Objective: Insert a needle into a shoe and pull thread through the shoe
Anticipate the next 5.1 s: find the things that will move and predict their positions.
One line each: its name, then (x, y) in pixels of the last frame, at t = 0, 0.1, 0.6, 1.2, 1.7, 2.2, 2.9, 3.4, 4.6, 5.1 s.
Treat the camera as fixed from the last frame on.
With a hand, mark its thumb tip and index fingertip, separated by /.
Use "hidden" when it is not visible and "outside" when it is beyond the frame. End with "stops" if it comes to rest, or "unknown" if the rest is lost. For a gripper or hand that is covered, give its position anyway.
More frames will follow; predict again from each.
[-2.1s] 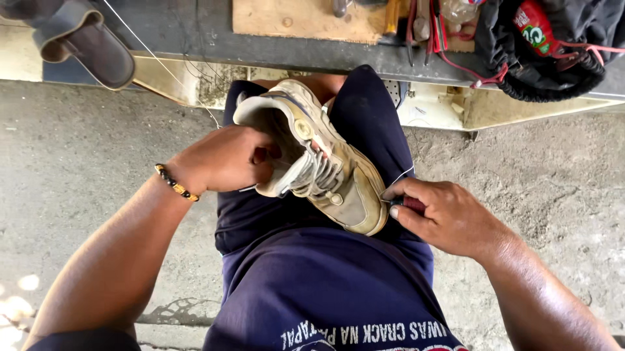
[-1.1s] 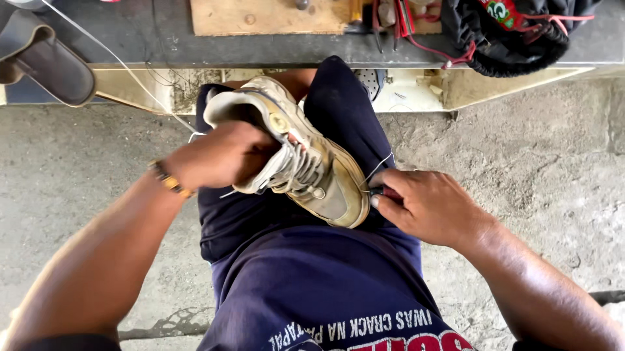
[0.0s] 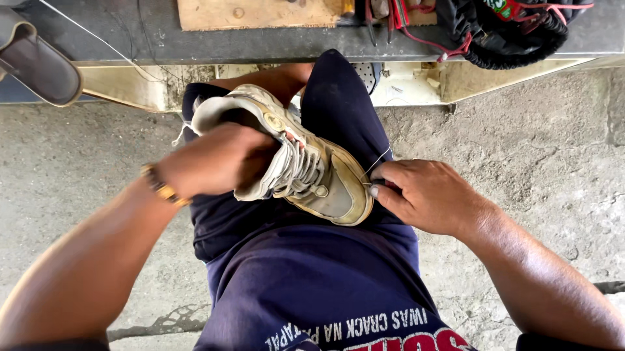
red-handled stitching awl: (383, 183) (384, 183) (382, 181) (382, 185) (396, 183) (456, 204) (390, 181) (401, 186) (384, 197) (401, 184)
white thread: (184, 127) (180, 132) (237, 163) (182, 129) (183, 133) (402, 187) (221, 152) (232, 162) (223, 151) (221, 142)
left hand: (263, 164)/(264, 164) (283, 166)/(284, 170) (207, 163)/(217, 172) (286, 176)/(287, 174) (296, 175)/(296, 176) (297, 179)/(302, 173) (193, 136)/(187, 121) (218, 169)/(221, 162) (251, 153)/(221, 154) (200, 132)/(171, 118)
right hand: (373, 190)/(388, 188) (373, 190)/(390, 189) (373, 185)/(381, 182) (371, 190)/(394, 189) (371, 185)/(406, 185) (463, 198)/(465, 223) (390, 187)/(379, 171) (396, 193)/(385, 177) (350, 206)/(375, 199) (397, 191)/(388, 181)

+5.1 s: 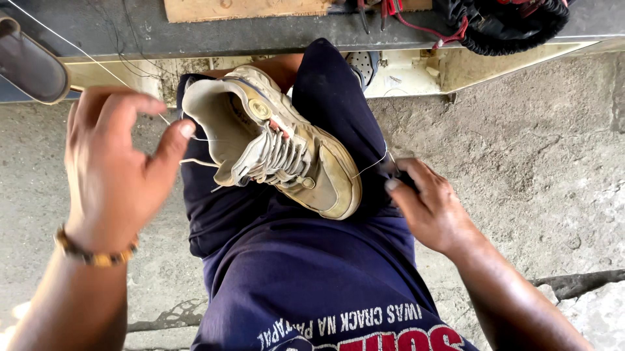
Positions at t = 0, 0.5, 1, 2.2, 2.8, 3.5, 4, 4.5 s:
worn beige sneaker: (273, 144) (271, 136) (267, 139) (279, 148) (279, 148) (289, 150) (281, 161) (282, 156)
red-handled stitching awl: (396, 175) (386, 195) (383, 199) (385, 181) (396, 176) (393, 181) (387, 185) (386, 176)
white thread: (195, 137) (195, 137) (195, 137) (235, 143) (207, 148) (174, 123) (160, 147) (166, 135)
left hand: (184, 126)/(156, 112) (345, 200)/(321, 189) (340, 200)/(318, 187) (216, 124)/(223, 124) (174, 151)/(176, 144) (284, 146)/(280, 151) (280, 148)/(278, 151) (274, 170)/(274, 171)
right hand: (392, 183)/(384, 173) (377, 193)/(362, 176) (375, 198)/(357, 182) (376, 191)/(365, 177) (386, 186)/(371, 173) (380, 187)/(369, 170) (380, 188)/(380, 177) (382, 182)/(388, 172)

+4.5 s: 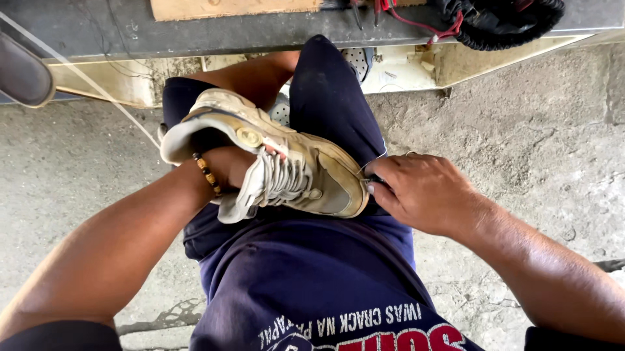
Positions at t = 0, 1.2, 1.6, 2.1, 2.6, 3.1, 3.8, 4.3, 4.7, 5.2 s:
worn beige sneaker: (273, 160) (268, 161) (269, 159) (269, 159) (269, 159) (269, 159) (269, 159) (269, 159) (261, 144) (257, 144)
red-handled stitching awl: (377, 179) (380, 184) (383, 180) (390, 179) (406, 184) (459, 186) (380, 190) (396, 179) (386, 202) (377, 203)
white thread: (154, 142) (162, 131) (181, 153) (202, 158) (178, 180) (163, 135) (219, 157) (189, 140) stops
left hand: (266, 174)/(266, 175) (250, 170)/(232, 182) (152, 141)/(139, 127) (181, 165)/(186, 166) (132, 176)/(139, 194) (224, 173)/(234, 151) (214, 157)/(166, 176) (188, 161)/(151, 148) (346, 202)/(320, 187) (339, 207)/(316, 191)
right hand: (373, 186)/(379, 175) (348, 208)/(369, 182) (376, 190)/(371, 171) (381, 188)/(373, 168) (402, 190)/(389, 192) (461, 187)/(463, 113) (348, 200)/(376, 203) (397, 184)/(379, 177) (376, 205)/(362, 184) (370, 204)/(353, 184)

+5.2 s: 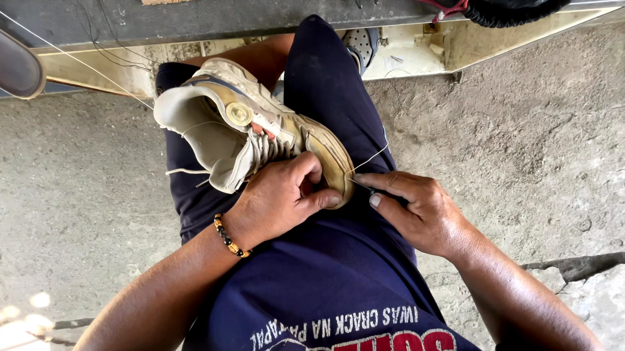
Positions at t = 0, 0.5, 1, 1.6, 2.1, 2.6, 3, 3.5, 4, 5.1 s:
worn beige sneaker: (254, 131) (254, 131) (249, 131) (245, 124) (256, 144) (267, 150) (251, 151) (251, 151) (263, 144) (252, 145)
red-handled stitching awl: (379, 192) (374, 187) (355, 187) (346, 182) (390, 174) (400, 157) (393, 155) (391, 153) (385, 157) (398, 141)
white thread: (186, 130) (186, 130) (186, 130) (186, 130) (132, 107) (152, 120) (172, 142) (202, 141) (142, 116) (137, 140)
left hand: (339, 196)/(315, 180) (342, 192)/(320, 178) (334, 197)/(317, 182) (331, 192)/(316, 177) (182, 137)/(177, 133) (246, 165)/(227, 171) (133, 144)/(132, 138) (145, 152)/(143, 151) (201, 141)/(199, 153) (256, 133)/(250, 141)
right hand: (371, 193)/(353, 172) (372, 188)/(356, 177) (358, 193)/(353, 187) (341, 194)/(341, 183) (379, 185)/(367, 168) (388, 169)/(376, 156) (382, 166)/(372, 156) (378, 163)/(372, 152) (373, 166)/(364, 149) (365, 155)/(399, 138)

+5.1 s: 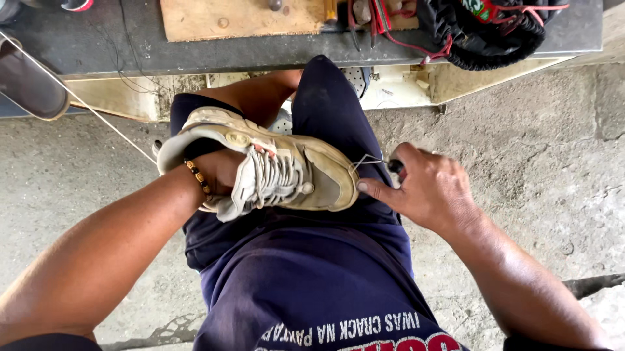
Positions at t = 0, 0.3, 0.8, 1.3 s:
red-handled stitching awl: (394, 166) (461, 181) (369, 177) (385, 172)
white thread: (151, 160) (401, 164) (175, 154) (195, 165)
left hand: (266, 156)/(259, 163) (253, 169)/(247, 179) (121, 154)/(121, 159) (110, 158)/(124, 178)
right hand: (365, 178)/(394, 163) (466, 167)/(444, 177) (341, 191)/(364, 169) (372, 180)/(363, 163)

